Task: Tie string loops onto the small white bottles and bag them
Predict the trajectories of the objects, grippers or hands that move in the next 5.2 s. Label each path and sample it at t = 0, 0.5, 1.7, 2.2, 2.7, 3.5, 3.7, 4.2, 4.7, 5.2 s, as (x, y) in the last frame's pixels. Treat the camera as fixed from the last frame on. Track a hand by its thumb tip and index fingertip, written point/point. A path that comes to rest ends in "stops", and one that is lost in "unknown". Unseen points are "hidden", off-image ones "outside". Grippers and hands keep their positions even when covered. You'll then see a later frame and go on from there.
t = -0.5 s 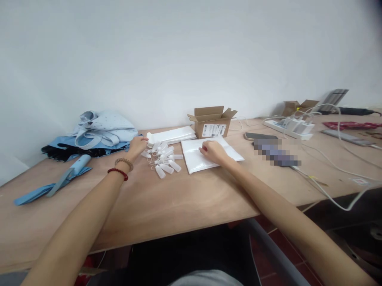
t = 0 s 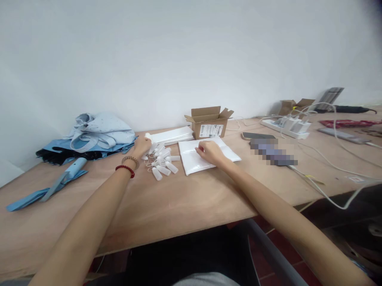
white bubble mailer: (163, 133) (159, 129) (189, 158) (189, 158) (197, 147) (198, 149) (198, 148) (197, 151) stops
small white bottle with loop: hidden hidden hidden hidden (156, 153) (158, 150) (157, 149) (160, 150) (165, 151) (167, 149)
right hand: (198, 148)/(200, 153) (197, 148)/(199, 153) (178, 173)/(177, 144) (180, 168)/(176, 147) (190, 153)/(189, 139) (192, 154)/(190, 142) (192, 155)/(190, 143) (190, 156)/(188, 144) (190, 157)/(188, 144) (188, 157)/(185, 145)

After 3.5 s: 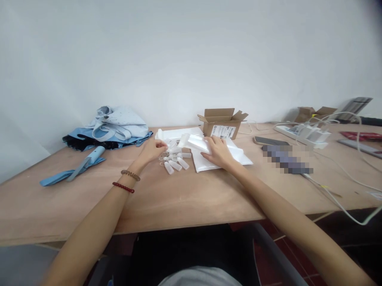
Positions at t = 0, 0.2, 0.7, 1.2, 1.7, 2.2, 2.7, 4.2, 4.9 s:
small white bottle with loop: (172, 145) (171, 144) (174, 145) (179, 147) (181, 145) hidden hidden hidden hidden
left hand: (168, 149)/(168, 150) (166, 141)/(166, 142) (169, 141)/(169, 142) (175, 144)/(175, 145) (177, 145)/(178, 144) (173, 159)/(177, 159) (173, 160)/(175, 162) (185, 153)/(186, 153) (170, 160)/(171, 160)
right hand: (203, 152)/(203, 140) (203, 153)/(203, 141) (202, 154)/(201, 142) (202, 155)/(201, 143) (200, 155)/(198, 143) (204, 152)/(203, 140) (204, 152)/(203, 141) (200, 157)/(195, 145) (205, 152)/(203, 141)

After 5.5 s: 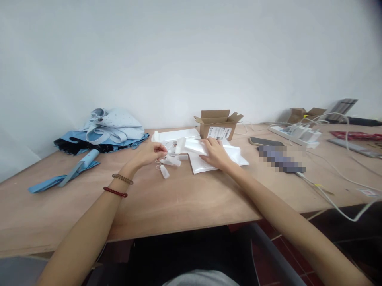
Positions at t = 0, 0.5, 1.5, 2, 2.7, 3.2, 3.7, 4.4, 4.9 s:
white bubble mailer: (209, 149) (206, 151) (206, 150) (206, 152) (205, 152) (204, 157) (197, 156) (200, 153) (204, 155)
small white bottle with loop: (172, 160) (170, 151) (171, 152) (177, 153) (174, 150) hidden hidden hidden hidden
left hand: (167, 153)/(166, 154) (167, 145)/(166, 145) (170, 146)/(167, 143) (175, 153)/(177, 153) (174, 152)/(172, 155) (179, 161)/(178, 159) (182, 154)/(179, 157) (177, 144)/(174, 154) (180, 157)/(186, 154)
right hand: (201, 154)/(199, 142) (198, 156)/(196, 145) (199, 156)/(195, 144) (199, 156)/(194, 145) (196, 157)/(192, 147) (196, 161)/(187, 150) (193, 157)/(182, 148) (196, 154)/(189, 151) (196, 154)/(190, 154)

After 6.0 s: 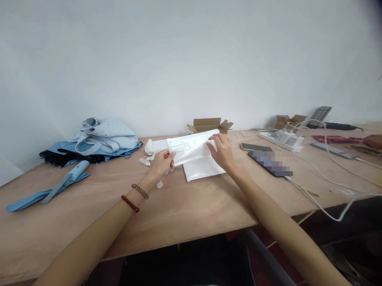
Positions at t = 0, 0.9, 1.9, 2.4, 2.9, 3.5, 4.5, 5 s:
white bubble mailer: (193, 147) (207, 149) stops
white bubble mailer: (160, 145) (160, 145) (169, 144) (170, 143) (171, 145) (181, 153) (195, 158) (204, 158)
small white bottle with loop: (159, 184) (159, 184) (159, 184) (159, 184) (159, 184) (159, 184) (158, 181) (165, 177)
left hand: (176, 152)/(176, 158) (180, 148)/(179, 146) (173, 148)/(174, 147) (167, 141)/(167, 140) (176, 156)/(179, 152) unknown
right hand: (208, 142)/(208, 140) (198, 159)/(196, 151) (197, 158)/(196, 152) (195, 161)/(196, 149) (192, 154)/(184, 146) (183, 168)/(179, 152) (189, 164)/(185, 150) (193, 161)/(187, 149)

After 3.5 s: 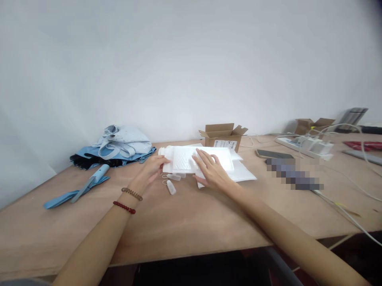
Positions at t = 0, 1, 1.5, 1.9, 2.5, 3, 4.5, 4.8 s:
white bubble mailer: (197, 159) (211, 164) (219, 165) (216, 165) (217, 166) stops
small white bottle with loop: (171, 187) (172, 185) (178, 181) (174, 176) (174, 176) (174, 176) (178, 170) (179, 170)
right hand: (196, 173)/(192, 157) (202, 169)/(198, 155) (206, 167)/(200, 154) (204, 169)/(200, 153) (206, 168)/(203, 153) (206, 169)/(203, 153) (206, 169)/(202, 155) (204, 171)/(199, 157)

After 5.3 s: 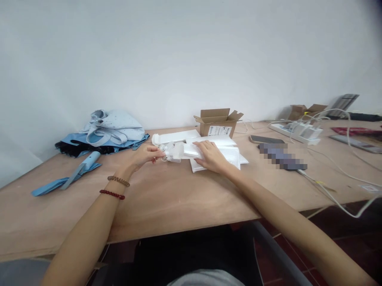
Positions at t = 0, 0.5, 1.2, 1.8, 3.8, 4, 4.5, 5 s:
white bubble mailer: (210, 153) (206, 157) (204, 155) (209, 150) (219, 155) stops
white bubble mailer: (176, 137) (176, 137) (176, 137) (176, 137) (177, 137) (174, 130) (176, 125) (195, 147)
left hand: (168, 155)/(163, 159) (179, 159)/(181, 164) (169, 147)/(169, 144) (185, 152)/(189, 153) (159, 141)/(154, 138) (154, 128)/(154, 129) (145, 131)/(142, 130) (177, 151)/(178, 152)
right hand: (197, 158)/(191, 145) (193, 163)/(185, 152) (198, 156)/(189, 151) (196, 151)/(197, 148) (200, 148)/(203, 149) (199, 147)/(202, 148) (197, 148)/(198, 137) (198, 153)/(189, 149)

